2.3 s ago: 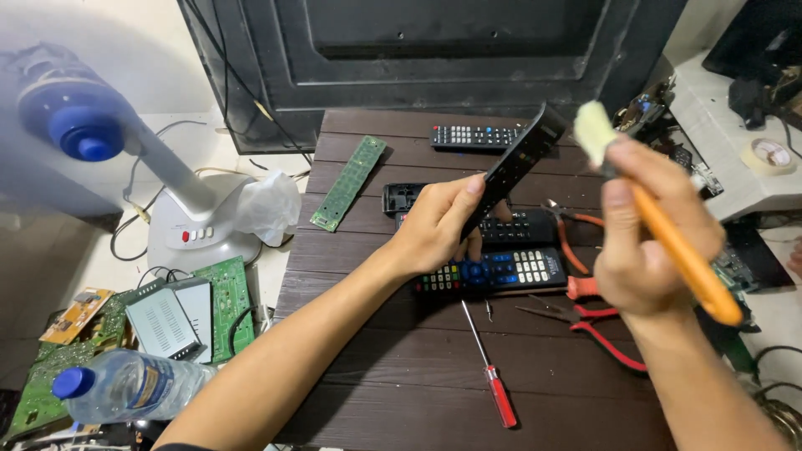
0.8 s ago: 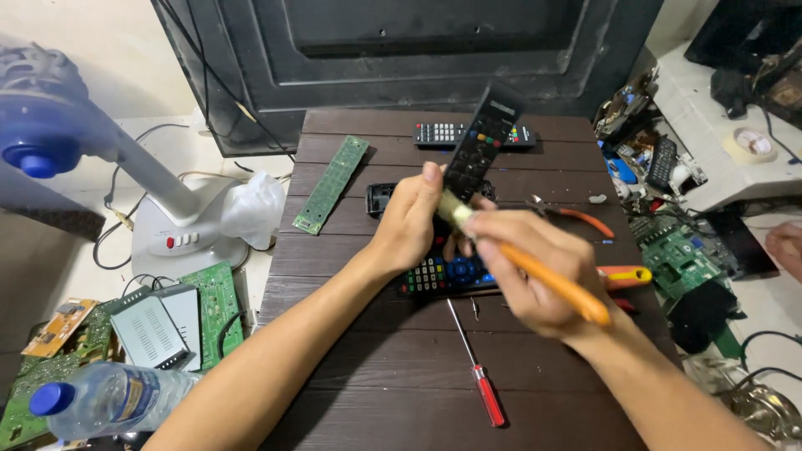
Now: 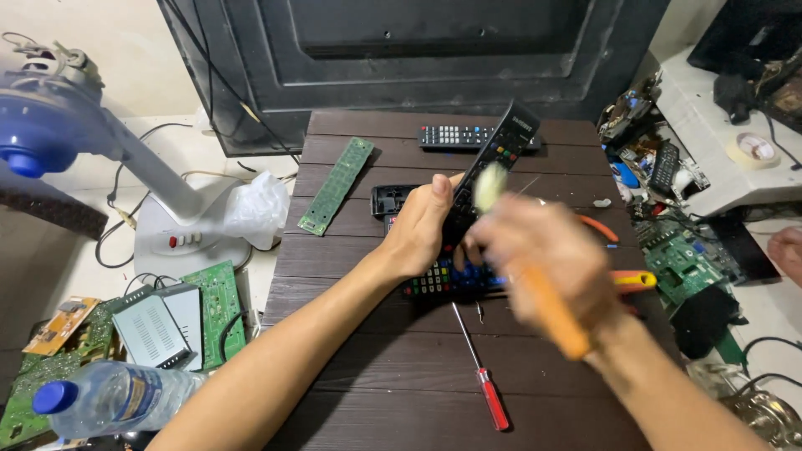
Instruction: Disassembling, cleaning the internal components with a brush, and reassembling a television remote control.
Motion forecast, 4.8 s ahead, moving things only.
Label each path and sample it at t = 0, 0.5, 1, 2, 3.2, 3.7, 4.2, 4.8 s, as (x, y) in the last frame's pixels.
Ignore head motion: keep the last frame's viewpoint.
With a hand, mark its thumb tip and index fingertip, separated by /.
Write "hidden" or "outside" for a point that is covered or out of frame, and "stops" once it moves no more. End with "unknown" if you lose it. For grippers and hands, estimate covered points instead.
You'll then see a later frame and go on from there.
paintbrush with orange handle: (530, 267) (501, 281) (557, 256) (619, 222) (717, 247) (667, 330) (531, 358) (631, 275)
black remote front shell: (489, 169) (488, 162) (491, 174) (465, 162) (447, 142) stops
long black remote control: (489, 229) (489, 229) (489, 229) (489, 229) (507, 212) (510, 207) (549, 240) (550, 246)
left hand: (439, 176)/(496, 194) (415, 186)/(496, 190) (433, 187)/(497, 204) (445, 193)/(431, 126) (450, 250)/(458, 208) (434, 246)/(437, 198) (451, 289)/(451, 232) (459, 293)/(450, 217)
right hand: (495, 251)/(482, 232) (474, 264)/(455, 249) (515, 236)/(501, 214) (570, 204)/(551, 201) (660, 224)/(634, 207) (621, 304)/(625, 277) (506, 331)/(496, 301) (582, 264)/(581, 236)

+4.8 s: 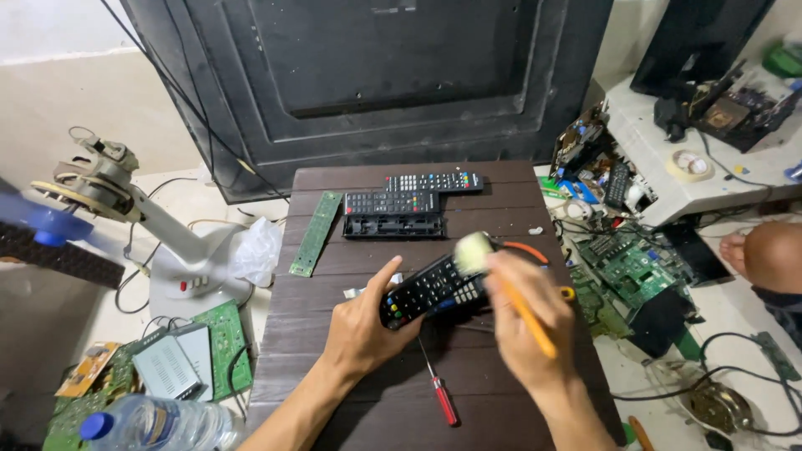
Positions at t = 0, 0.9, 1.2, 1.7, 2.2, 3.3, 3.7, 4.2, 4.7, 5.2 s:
paintbrush with orange handle: (511, 298) (500, 310) (538, 294) (476, 350) (433, 319) (435, 344) stops
long black remote control: (436, 286) (433, 283) (433, 279) (386, 244) (390, 254) (384, 256) (411, 257) (411, 268) stops
left hand: (412, 317)/(394, 260) (413, 317)/(390, 255) (413, 315)/(384, 254) (361, 235)/(417, 219) (370, 240)/(426, 234) (395, 269)/(394, 233) (377, 255)/(303, 213) (418, 293)/(434, 256) (416, 301)/(431, 257) (416, 305)/(432, 261)
right hand: (484, 291)/(479, 271) (481, 298)/(472, 275) (516, 282)/(515, 261) (460, 327)/(458, 300) (435, 310)/(423, 289) (446, 341)/(473, 273) (476, 274)/(492, 229) (430, 268)/(447, 219) (425, 281)/(451, 245) (422, 285)/(449, 265)

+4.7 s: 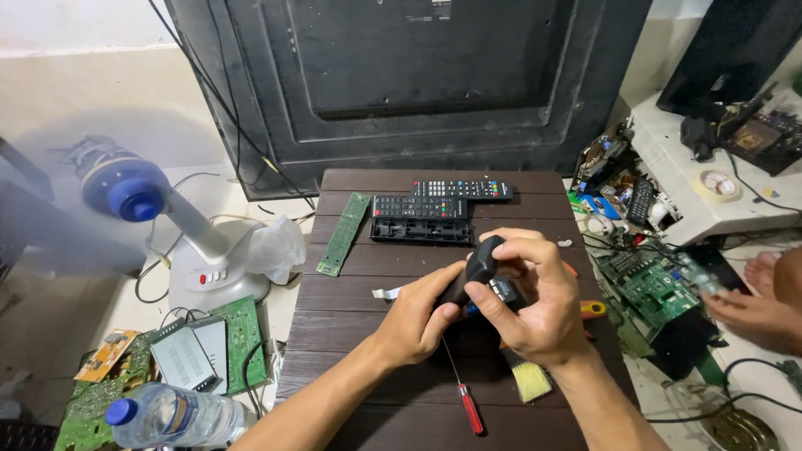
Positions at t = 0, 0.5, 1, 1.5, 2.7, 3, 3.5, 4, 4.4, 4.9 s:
long black remote control: (469, 272) (471, 277) (471, 274) (473, 272) (407, 255) (396, 252) (394, 259) (395, 256) (396, 254) (402, 254)
red-handled screwdriver: (461, 386) (461, 386) (461, 386) (461, 386) (461, 386) (461, 386) (498, 400) (467, 361) hidden hidden
left hand: (455, 305)/(470, 261) (455, 309)/(471, 265) (449, 305)/(469, 266) (449, 304)/(467, 266) (376, 233)/(418, 219) (358, 233)/(406, 217) (387, 234)/(396, 242) (382, 232)/(398, 234) (405, 243)/(404, 233) (384, 232)/(418, 246)
right hand: (469, 286)/(497, 251) (468, 289)/(496, 271) (467, 280)/(495, 266) (468, 275)/(493, 264) (530, 347)/(528, 334) (477, 414)/(482, 392) (493, 409)/(492, 374) (465, 377)/(454, 342) (455, 371)/(443, 331) (460, 365)/(447, 323)

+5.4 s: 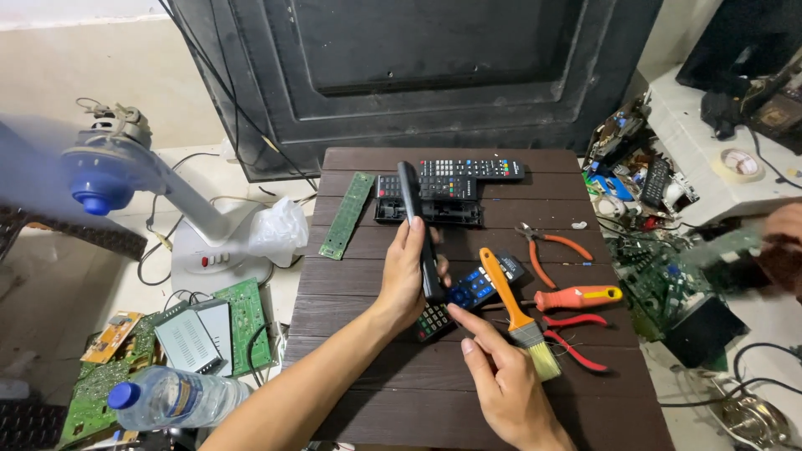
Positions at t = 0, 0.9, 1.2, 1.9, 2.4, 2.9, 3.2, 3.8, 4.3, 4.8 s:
long black remote control: (420, 232) (449, 239) (452, 239) (450, 243) (456, 246) (407, 243) (280, 322) (280, 322) (235, 372) (240, 368)
red-handled screwdriver: hidden (457, 317) (454, 317) (475, 318) (473, 322) (481, 301) (477, 284) hidden hidden hidden
left hand: (416, 221)/(432, 228) (429, 227)/(477, 238) (427, 225)/(473, 238) (425, 224)/(471, 225) (429, 229)/(475, 249) (447, 238)/(472, 220) (473, 259)/(480, 224) (240, 323)/(241, 324) (264, 374)/(251, 373) (256, 375)/(245, 377)
right hand: (468, 346)/(451, 308) (474, 327)/(461, 311) (466, 319)/(460, 310) (458, 321)/(471, 332) (457, 326)/(482, 346) (473, 304)/(484, 331) (487, 291)/(486, 313) (476, 291)/(487, 319) (462, 307)/(479, 327) (456, 312)/(477, 328)

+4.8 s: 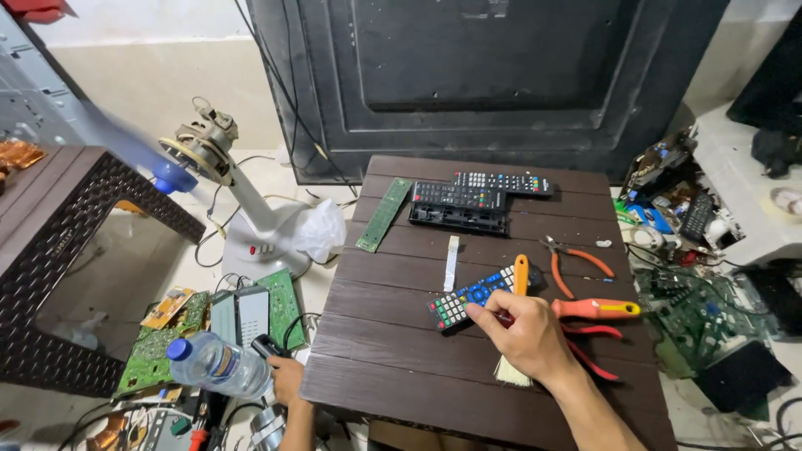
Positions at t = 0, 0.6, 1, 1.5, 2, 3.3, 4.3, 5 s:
long black remote control: (271, 352) (258, 286) (462, 210) (473, 205) (475, 214) (485, 192) (467, 164) (456, 180)
red-handled screwdriver: hidden (485, 304) (514, 236) (518, 197) (510, 210) (524, 212) (511, 242) (505, 255)
left hand: (283, 362)/(273, 363) (273, 304)/(255, 296) (457, 192)/(473, 203) (463, 177)/(494, 209) (466, 182)/(495, 213) (495, 226)/(474, 179) (455, 188)/(423, 149) (456, 192)/(449, 158)
right hand: (472, 312)/(492, 330) (484, 309)/(475, 298) (519, 246)/(514, 239) (501, 194)/(528, 212) (495, 205)/(526, 224) (501, 205)/(529, 222) (491, 209)/(504, 192) (476, 235)/(483, 221)

